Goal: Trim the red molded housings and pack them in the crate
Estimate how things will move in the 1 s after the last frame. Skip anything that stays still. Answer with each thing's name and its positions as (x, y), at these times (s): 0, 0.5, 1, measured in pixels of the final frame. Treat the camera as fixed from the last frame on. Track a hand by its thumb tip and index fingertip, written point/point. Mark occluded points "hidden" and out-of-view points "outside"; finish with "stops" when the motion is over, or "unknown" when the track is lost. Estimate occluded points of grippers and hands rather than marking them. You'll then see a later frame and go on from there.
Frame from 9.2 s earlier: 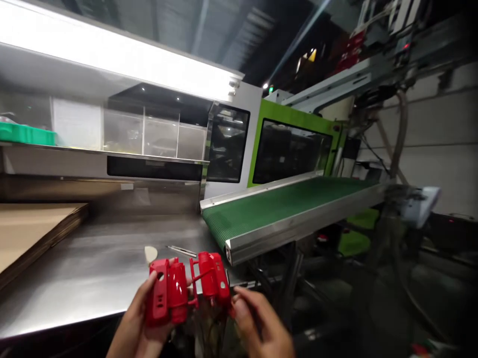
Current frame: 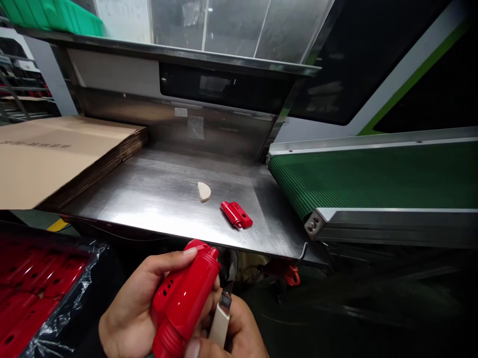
red molded housing: (185, 298) (184, 279) (154, 248)
left hand: (198, 252)/(215, 271) (189, 239)/(203, 244) (120, 227)/(157, 210)

